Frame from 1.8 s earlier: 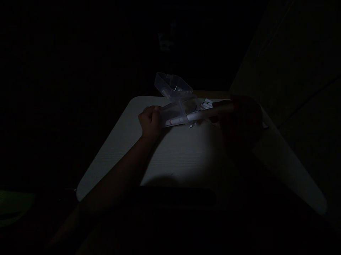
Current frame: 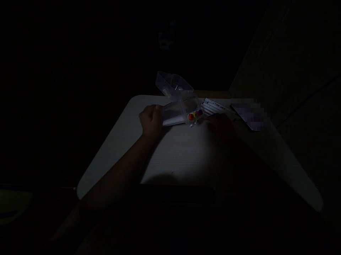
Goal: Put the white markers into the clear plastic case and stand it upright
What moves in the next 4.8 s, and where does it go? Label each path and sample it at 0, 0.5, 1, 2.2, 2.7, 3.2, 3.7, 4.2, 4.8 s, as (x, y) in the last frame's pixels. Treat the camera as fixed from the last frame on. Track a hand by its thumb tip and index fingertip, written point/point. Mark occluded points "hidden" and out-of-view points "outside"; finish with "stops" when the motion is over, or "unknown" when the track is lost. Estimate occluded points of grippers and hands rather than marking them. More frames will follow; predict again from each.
white marker with light blue cap: hidden hidden (217, 124) (222, 109) (215, 110) (208, 110) (201, 111) (192, 111) (186, 111)
right hand: (208, 124)/(204, 120) (209, 126)/(203, 120) (209, 126)/(204, 119) (219, 109)/(229, 86) unknown

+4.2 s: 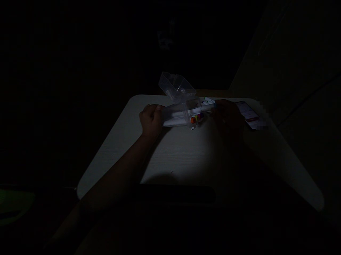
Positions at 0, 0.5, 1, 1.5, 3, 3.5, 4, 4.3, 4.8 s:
white marker with black cap: hidden hidden hidden (219, 119) (216, 114) (217, 110) (219, 104) (207, 107) (195, 111)
right hand: (213, 107)/(212, 103) (214, 116)/(211, 113) (212, 121)/(209, 117) (213, 122)/(210, 118) (220, 107)/(231, 88) unknown

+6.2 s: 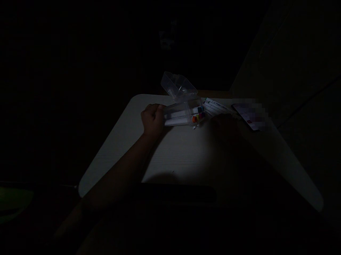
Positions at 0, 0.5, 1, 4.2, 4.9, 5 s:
white marker with red cap: hidden (216, 114) (215, 114) (185, 113) stops
right hand: (214, 122)/(211, 122) (216, 124)/(213, 119) (217, 122)/(213, 114) unknown

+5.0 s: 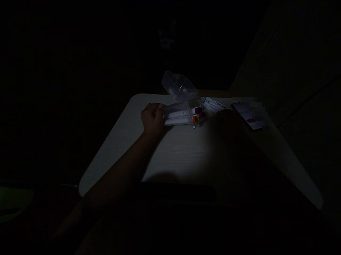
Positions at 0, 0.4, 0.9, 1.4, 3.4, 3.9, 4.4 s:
white marker with magenta cap: hidden hidden (216, 110) (217, 113) hidden hidden (204, 110)

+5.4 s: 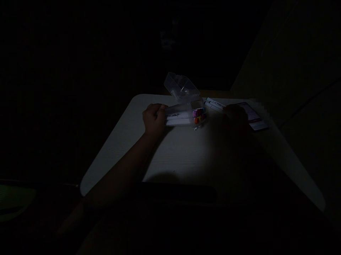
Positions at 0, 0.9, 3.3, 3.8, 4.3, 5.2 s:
white marker with dark blue cap: (216, 108) (216, 113) (207, 106) (190, 106) stops
white marker with green cap: hidden hidden hidden (217, 106) (217, 106) (216, 118)

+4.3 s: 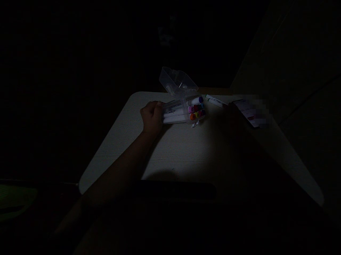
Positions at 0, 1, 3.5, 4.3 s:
white marker with green cap: (216, 103) (215, 115) (185, 104) (184, 104)
right hand: (218, 116)/(222, 106) (213, 118)/(212, 115) (234, 99)/(226, 91) (225, 116)/(224, 109)

